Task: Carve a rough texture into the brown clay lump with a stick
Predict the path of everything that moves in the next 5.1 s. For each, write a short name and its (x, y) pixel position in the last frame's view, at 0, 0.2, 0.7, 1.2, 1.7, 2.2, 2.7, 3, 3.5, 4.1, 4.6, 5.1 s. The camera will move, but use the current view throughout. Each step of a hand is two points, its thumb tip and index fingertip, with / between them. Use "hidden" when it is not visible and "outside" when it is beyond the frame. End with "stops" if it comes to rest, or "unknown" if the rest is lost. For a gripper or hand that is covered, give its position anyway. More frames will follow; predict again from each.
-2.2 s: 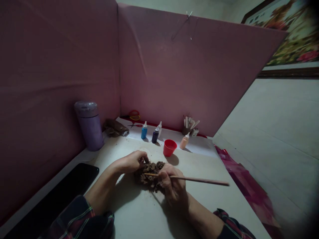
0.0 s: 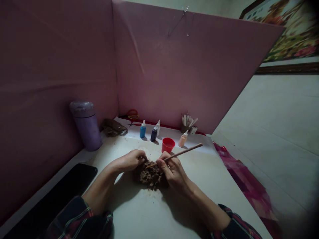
long wooden stick: (175, 155) (173, 162) (195, 166) (197, 166) (192, 160) (184, 158) (190, 186) (200, 148) (208, 149) (177, 153) (182, 153) (194, 158)
right hand: (159, 160)/(160, 168) (157, 165)/(157, 172) (172, 164)/(168, 171) (172, 165)/(170, 172) (172, 161)/(168, 169) (167, 161)/(166, 170) (164, 173)/(162, 179) (182, 143)/(179, 145) (186, 146)/(181, 148) (163, 158)/(164, 166) (166, 160)/(166, 169) (172, 160)/(169, 167)

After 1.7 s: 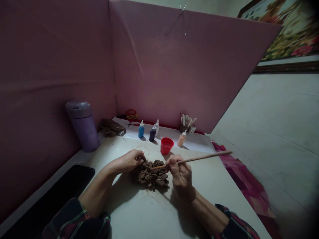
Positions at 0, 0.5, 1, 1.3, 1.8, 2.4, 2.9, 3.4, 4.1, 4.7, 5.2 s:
long wooden stick: (191, 160) (183, 158) (189, 187) (198, 148) (206, 148) (176, 153) (180, 153) (192, 158) (194, 158) (181, 197) (210, 166)
right hand: (171, 161)/(167, 169) (165, 161)/(165, 170) (162, 173)/(160, 180) (181, 143)/(177, 145) (184, 145)/(179, 148) (161, 158)/(162, 166) (164, 160)/(164, 169) (171, 160)/(167, 167) (173, 158)/(170, 166) (158, 180)/(160, 189) (181, 158)/(175, 164)

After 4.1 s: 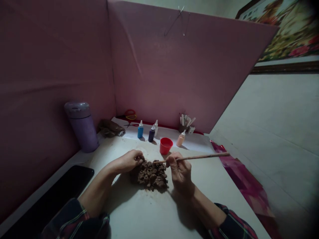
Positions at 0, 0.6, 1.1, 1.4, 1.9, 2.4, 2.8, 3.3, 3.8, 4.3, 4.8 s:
long wooden stick: (192, 157) (179, 196) (207, 165) (188, 141) (195, 145) (178, 151) (172, 174) (204, 157) (196, 166) (200, 167) (184, 162)
right hand: (171, 158)/(168, 166) (157, 180)/(158, 188) (179, 158)/(174, 163) (175, 140)/(172, 143) (182, 145)/(177, 151) (164, 158)/(164, 167) (158, 173)/(156, 178) (181, 155)/(176, 159) (175, 163)/(170, 169) (172, 167)/(169, 174) (165, 163)/(163, 171)

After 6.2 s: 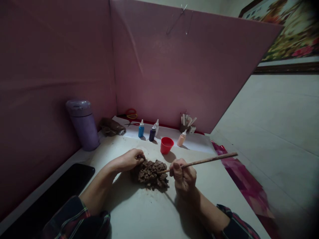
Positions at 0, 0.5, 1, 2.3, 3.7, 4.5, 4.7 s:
long wooden stick: (197, 163) (197, 160) (204, 164) (182, 155) (180, 155) (193, 156) (186, 152)
left hand: (144, 161)/(144, 163) (144, 161)/(144, 164) (144, 161)/(144, 163) (144, 161)/(144, 164) (146, 159)/(144, 163) (155, 162)/(153, 156) (156, 169)/(154, 160)
right hand: (175, 165)/(172, 172) (176, 163)/(173, 172) (177, 165)/(174, 174) (166, 162)/(165, 167) (163, 162)/(162, 168) (174, 159)/(172, 165) (172, 156)/(171, 162)

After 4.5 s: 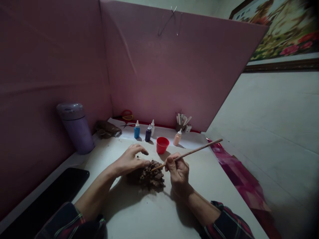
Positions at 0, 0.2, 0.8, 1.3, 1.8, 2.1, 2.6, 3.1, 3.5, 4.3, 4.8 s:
long wooden stick: (187, 154) (180, 151) (178, 157) (178, 151) (173, 155) (177, 161) (184, 149) (185, 148) (187, 149) (186, 147) (186, 146)
left hand: (150, 162)/(148, 156) (151, 169)/(150, 161) (146, 169)/(148, 166) (146, 169)/(149, 162) (146, 170)/(152, 162) (146, 169)/(157, 162) (144, 169)/(154, 163) (145, 170)/(155, 158) (145, 170)/(154, 158) (144, 170)/(156, 158) (143, 171)/(157, 161)
right hand: (169, 158)/(167, 165) (166, 155)/(166, 162) (160, 163)/(160, 169) (161, 160)/(162, 167) (158, 162)/(158, 168) (160, 166)/(158, 171) (169, 151)/(168, 156) (171, 150)/(171, 156) stops

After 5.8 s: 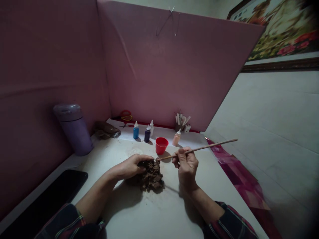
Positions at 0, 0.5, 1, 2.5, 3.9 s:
long wooden stick: (197, 149) (175, 152) (201, 153) (183, 148) (179, 157)
left hand: (144, 172)/(156, 161) (147, 170)/(157, 165) (146, 170)/(156, 164) (146, 170)/(156, 166) (146, 170)/(156, 168)
right hand: (180, 149)/(178, 155) (157, 161)/(157, 169) (176, 150)/(174, 154) (166, 154)/(166, 160) (163, 163)/(162, 169)

